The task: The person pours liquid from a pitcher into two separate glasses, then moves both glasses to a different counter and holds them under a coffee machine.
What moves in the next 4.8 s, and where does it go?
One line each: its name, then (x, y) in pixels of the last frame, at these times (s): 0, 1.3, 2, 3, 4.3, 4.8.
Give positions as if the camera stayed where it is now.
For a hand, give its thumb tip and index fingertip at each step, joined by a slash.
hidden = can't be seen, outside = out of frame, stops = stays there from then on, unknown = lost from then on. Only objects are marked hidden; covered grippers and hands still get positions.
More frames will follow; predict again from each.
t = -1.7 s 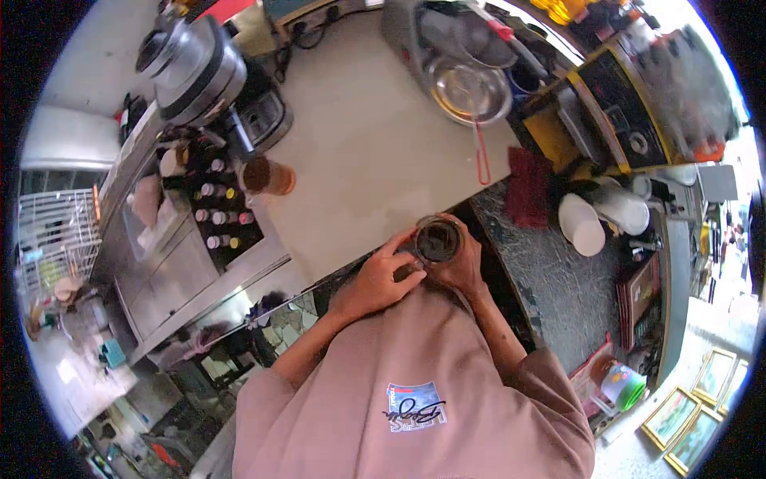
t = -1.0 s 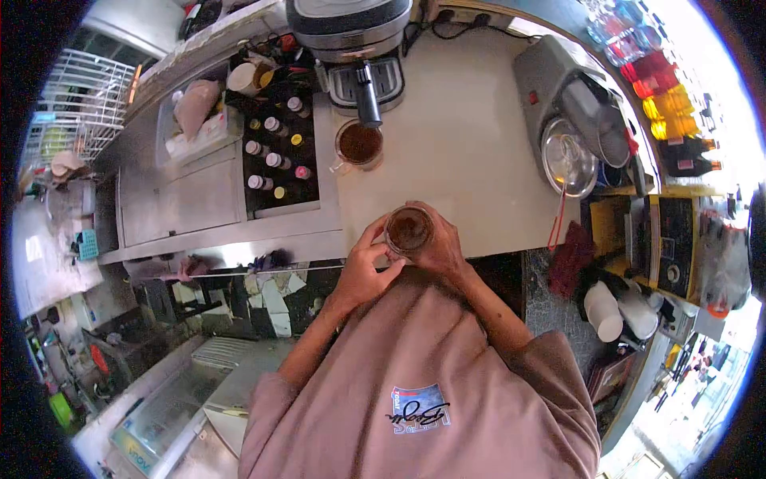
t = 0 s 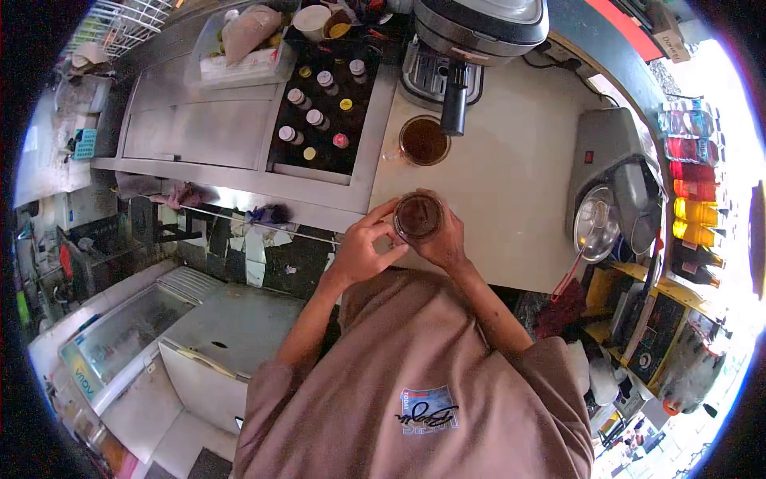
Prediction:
clear glass mug with handle: (419, 217) (420, 221) (428, 222) (481, 287) hidden hidden
clear glass mug with handle: hidden hidden hidden hidden outside (485, 434)
left hand: (403, 245)/(395, 240) (394, 171)/(386, 149) (384, 164)/(379, 148) (511, 343)/(511, 335) (499, 398)/(500, 396) (485, 439)/(507, 437)
right hand: (400, 229)/(422, 191) (408, 228)/(425, 196) (408, 230)/(428, 199) (514, 373)/(518, 372) outside (480, 442)/(489, 434)

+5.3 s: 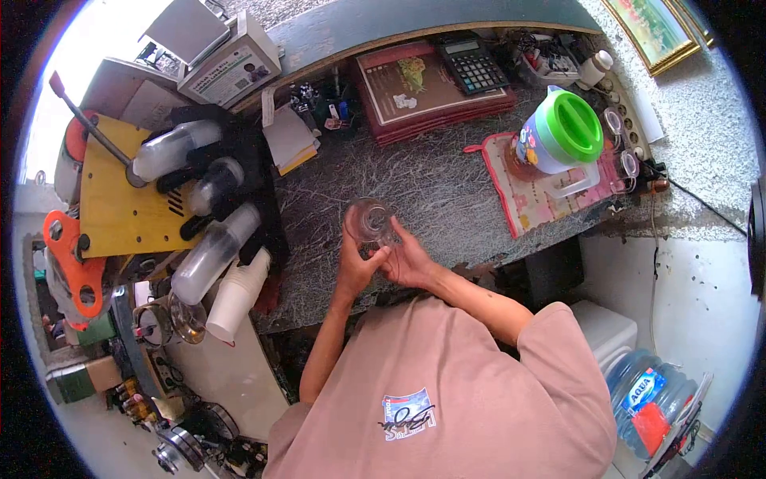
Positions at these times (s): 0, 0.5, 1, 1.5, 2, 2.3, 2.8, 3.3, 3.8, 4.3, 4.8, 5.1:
plastic pitcher with green lid: (555, 134) (555, 134) (543, 127) (458, 178) (433, 187) (434, 184) (435, 182) (431, 183) (430, 183) (424, 185) (424, 189) (429, 191)
left hand: (389, 249)/(356, 207) (383, 251)/(362, 235) (386, 246)/(393, 244) (388, 248)/(393, 248) (386, 248)/(387, 250) stops
right hand: (395, 218)/(368, 239) (584, 179)/(602, 179) (565, 139)/(588, 122) (467, 191)/(464, 140) (418, 217)/(399, 168) (417, 220)/(394, 168) (420, 217)/(396, 167) (415, 219)/(389, 169) (413, 220)/(387, 170) (408, 223)/(380, 171) (413, 223)/(386, 173) (426, 219)/(407, 169)

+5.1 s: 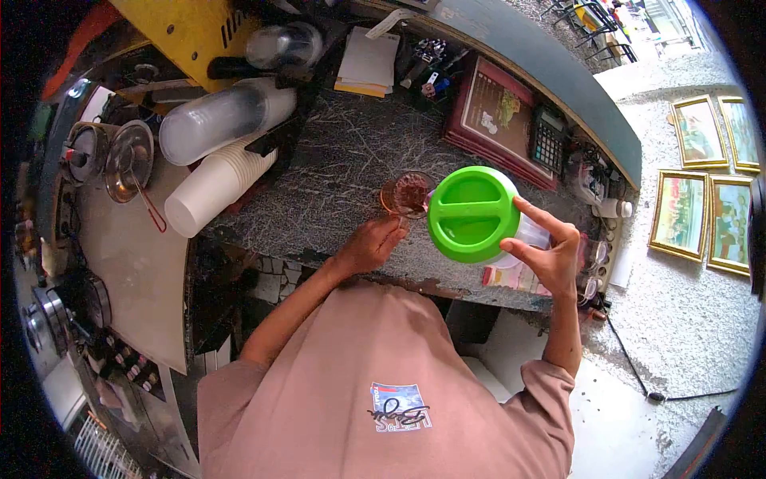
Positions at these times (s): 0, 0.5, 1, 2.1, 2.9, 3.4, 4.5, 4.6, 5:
clear glass mug with handle: (407, 195) (411, 195) (413, 194) (382, 171) (335, 135) stops
clear glass mug with handle: (586, 287) (586, 287) (586, 287) (586, 287) (586, 287) (591, 286) (435, 248) (420, 232) (409, 203)
plastic pitcher with green lid: (485, 217) (514, 232) (561, 235) stops
left hand: (402, 233)/(396, 234) (402, 233)/(400, 234) (404, 228)/(400, 235) (368, 198)/(371, 210) (313, 167)/(316, 161) (369, 230)/(368, 228) (438, 282)/(447, 221) (428, 264)/(430, 205) (413, 226)/(410, 174)
right hand: (499, 247)/(512, 199) (572, 263)/(567, 238) (586, 280)/(589, 264) (380, 199)/(398, 167) (433, 238)/(436, 231) (578, 279)/(602, 292) (456, 244)/(433, 232) (442, 225)/(414, 216) (458, 230)/(470, 223)

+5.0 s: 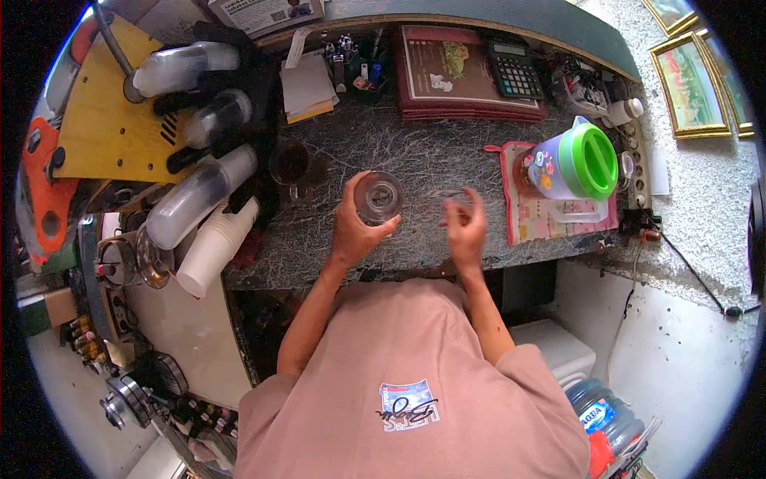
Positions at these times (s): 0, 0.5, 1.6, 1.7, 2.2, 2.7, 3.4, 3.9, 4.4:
plastic pitcher with green lid: (571, 164) (571, 164) (457, 184) (454, 185) (447, 181) stops
left hand: (395, 217)/(369, 170) (400, 214)/(370, 168) (397, 225)/(394, 235) stops
right hand: (446, 203)/(461, 189) (613, 201)/(624, 186) (467, 202)/(466, 154) (456, 205)/(454, 157) (434, 207)/(425, 162) (436, 205)/(419, 162) (415, 210)/(404, 165) (430, 205)/(409, 161) (428, 204)/(408, 161)

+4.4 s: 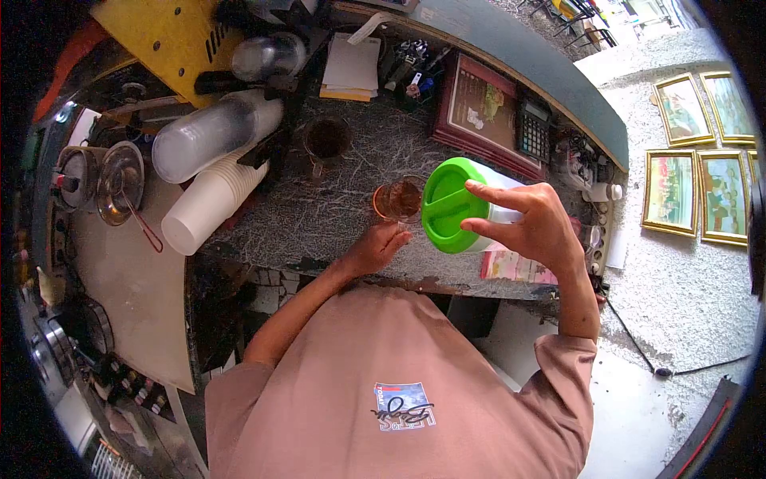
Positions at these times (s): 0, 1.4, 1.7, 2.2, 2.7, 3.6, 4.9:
clear glass mug with handle: (399, 200) (399, 200) (402, 199) (403, 198) (403, 197) (380, 217) (131, 351)
plastic pitcher with green lid: (473, 206) (474, 216) (503, 224) (560, 229) stops
left hand: (408, 236)/(399, 242) (405, 234)/(395, 240) (404, 234)/(392, 242) (403, 230)/(391, 241) (402, 229)/(392, 242) (365, 247)/(362, 240) (147, 373)/(147, 371)
right hand: (475, 228)/(472, 186) (485, 237)/(495, 201) (547, 242)/(548, 225) (587, 265)/(588, 256) (583, 265)/(591, 269) (362, 237)/(380, 199) (142, 362)/(122, 338)

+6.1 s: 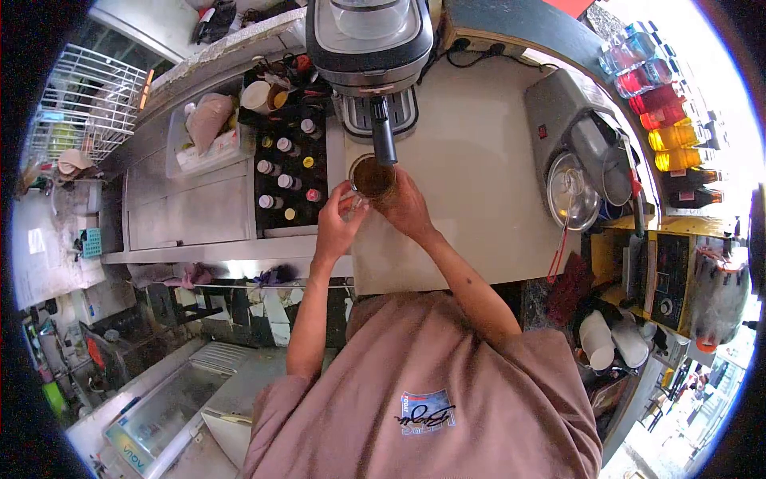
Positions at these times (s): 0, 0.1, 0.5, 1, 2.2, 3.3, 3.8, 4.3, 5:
clear glass mug with handle: hidden hidden hidden hidden hidden (597, 360) (572, 371) (531, 338) (405, 268)
left hand: (366, 205)/(355, 186) (365, 206)/(351, 182) (363, 200)/(356, 183) (357, 194)/(355, 186) (370, 231)/(358, 220) (542, 367)/(544, 361) (556, 387)/(577, 350) (510, 360)/(529, 314) (412, 292)/(391, 245)
right hand: (370, 197)/(385, 166) (374, 197)/(387, 167) (379, 202)/(392, 169) (376, 201)/(391, 171) (460, 267)/(462, 256) (582, 356)/(600, 349) (551, 365)/(573, 354) (508, 340)/(533, 316) (399, 277)/(407, 243)

